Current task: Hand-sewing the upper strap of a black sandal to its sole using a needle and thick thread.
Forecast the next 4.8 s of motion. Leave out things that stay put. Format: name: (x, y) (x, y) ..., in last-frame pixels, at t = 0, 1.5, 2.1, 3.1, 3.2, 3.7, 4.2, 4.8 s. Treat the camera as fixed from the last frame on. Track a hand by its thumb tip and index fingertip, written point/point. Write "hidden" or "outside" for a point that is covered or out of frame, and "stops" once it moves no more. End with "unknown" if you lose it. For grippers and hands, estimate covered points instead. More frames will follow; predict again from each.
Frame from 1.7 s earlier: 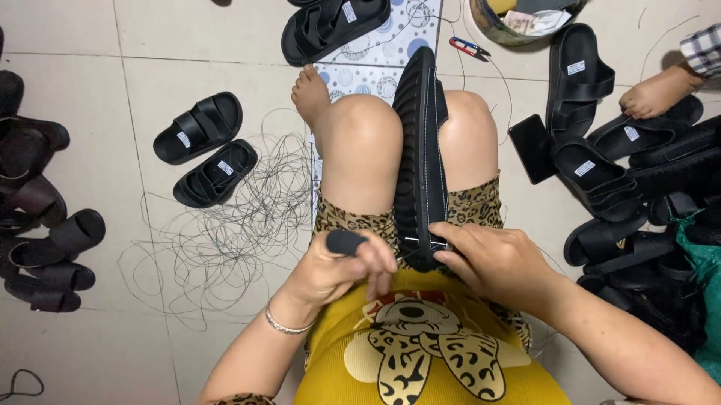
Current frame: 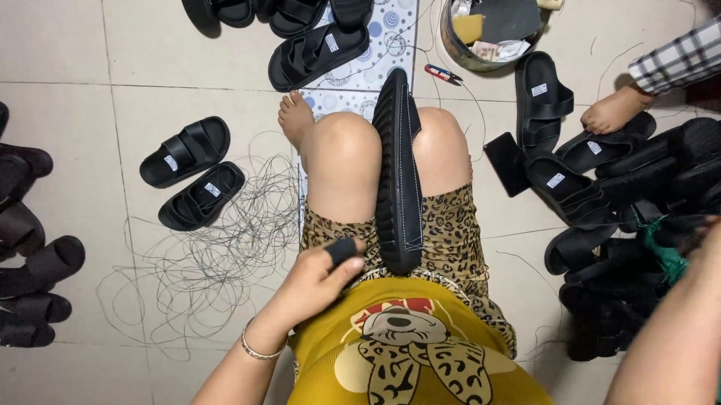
black sandal with white stitching: (399, 171) (411, 159) (409, 158) stops
sewing awl needle: hidden (440, 239) (433, 242) (461, 237) (541, 237) (472, 220) (458, 235) (440, 254)
thick sewing thread: (408, 242) hidden hidden (401, 234) (401, 233) (433, 224) (403, 240) (367, 195)
left hand: (358, 262)/(352, 258) (406, 260)/(385, 181) (412, 260)/(403, 192) (387, 234)/(389, 209) (357, 225)/(360, 206) (423, 263)/(413, 271) (370, 232)/(372, 219) (300, 115)/(318, 106)

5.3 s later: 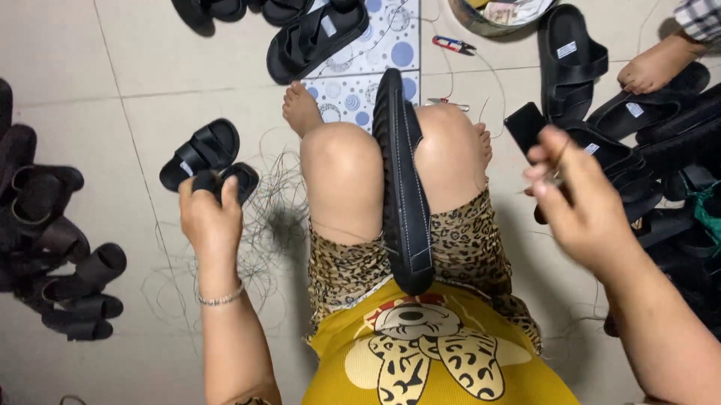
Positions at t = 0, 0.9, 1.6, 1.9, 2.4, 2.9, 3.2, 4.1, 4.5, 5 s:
black sandal with white stitching: (403, 182) (394, 170) (396, 184) (385, 186) stops
sewing awl needle: (552, 178) (417, 242) (454, 243) (520, 243) (467, 228) (454, 240) (436, 260) hidden hidden hidden
thick sewing thread: (360, 243) hidden (400, 245) (442, 240) (419, 243) (411, 255) (376, 252) (432, 195) (418, 250) (413, 252)
left hand: (240, 185)/(230, 189) (412, 274)/(376, 197) (374, 246)/(370, 218) (324, 237)/(322, 213) (408, 289)/(407, 287) (410, 349)/(390, 353) (292, 402)/(300, 391) (359, 260)/(368, 251) (365, 264)/(366, 257) (309, 219)/(338, 224)
right hand: (529, 192)/(531, 150) (421, 248)/(421, 234) (477, 253)/(446, 229) (543, 260)/(521, 246) (438, 238)/(434, 242) (426, 250)/(428, 259) (412, 263)/(398, 259) (582, 160)/(581, 158) (517, 212)/(503, 214) (514, 211)/(517, 194)

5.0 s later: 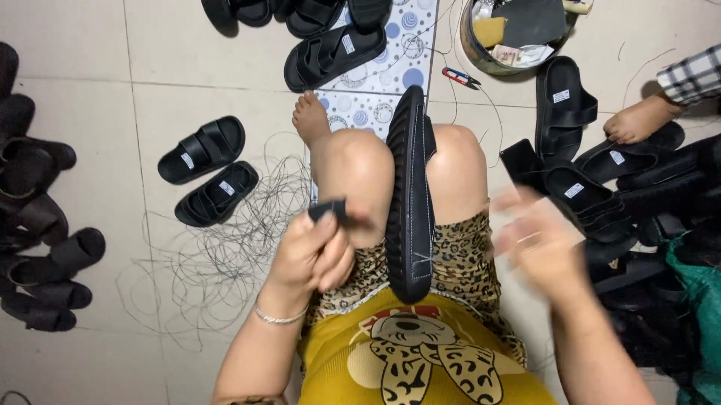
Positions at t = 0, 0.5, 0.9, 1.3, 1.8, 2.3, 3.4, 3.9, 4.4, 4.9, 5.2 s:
black sandal with white stitching: (410, 194) (410, 194) (410, 194) (416, 186) (410, 174) (413, 184) (408, 185) (399, 194) (398, 225) (417, 226) (417, 226)
sewing awl needle: hidden hidden hidden (438, 250) (432, 244) (443, 244) (491, 250) (444, 288) (455, 294) (464, 300) (465, 299)
thick sewing thread: (421, 259) (353, 215) (360, 224) (371, 233) (385, 245) (401, 259) (425, 242) (433, 266) (414, 265) (369, 239) (357, 255)
left hand: (329, 216)/(357, 223) (270, 133)/(290, 142) (270, 189)/(265, 170) (409, 285)/(402, 204) (418, 275)/(397, 199) (372, 265)/(377, 259) (421, 271)/(391, 198) (434, 274)/(382, 195) (400, 305)/(371, 240) (336, 213)/(350, 208) (280, 163)/(300, 163)
right hand: (514, 231)/(518, 215) (469, 225)/(478, 260) (520, 228)/(516, 181) (472, 270)/(437, 245) (468, 267)/(442, 239) (445, 251)/(437, 222) (465, 256)/(459, 255) (451, 287)/(449, 288) (636, 177)/(642, 176) (458, 332)/(458, 331) (462, 279)/(471, 311)

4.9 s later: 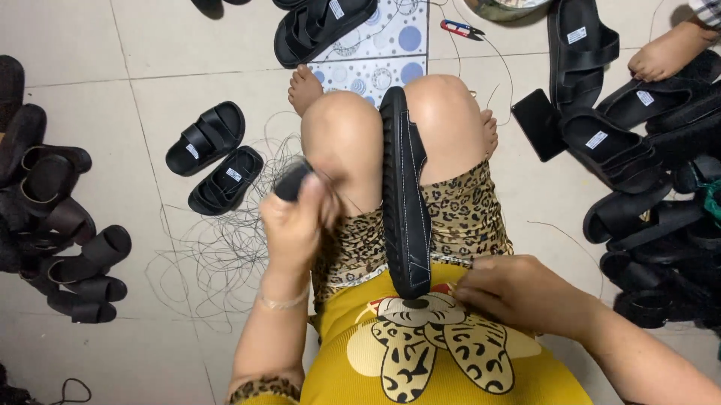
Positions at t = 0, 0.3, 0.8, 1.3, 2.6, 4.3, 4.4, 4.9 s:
sewing awl needle: (467, 266) (467, 265) (467, 264) hidden (497, 234) hidden hidden hidden
thick sewing thread: (356, 207) (352, 227) (371, 234) hidden (429, 248) (407, 253) (402, 251) (350, 218)
left hand: (318, 182)/(333, 176) (263, 136)/(284, 135) (327, 215)/(318, 175) (403, 275)/(392, 189) (360, 239)/(368, 230) (360, 291)/(332, 303) (350, 280)/(342, 297) (269, 136)/(298, 144)
right hand: (462, 299)/(462, 298) (457, 242)/(469, 275) (477, 265)/(446, 229) (454, 280)/(431, 241) (470, 251)/(471, 256) unknown

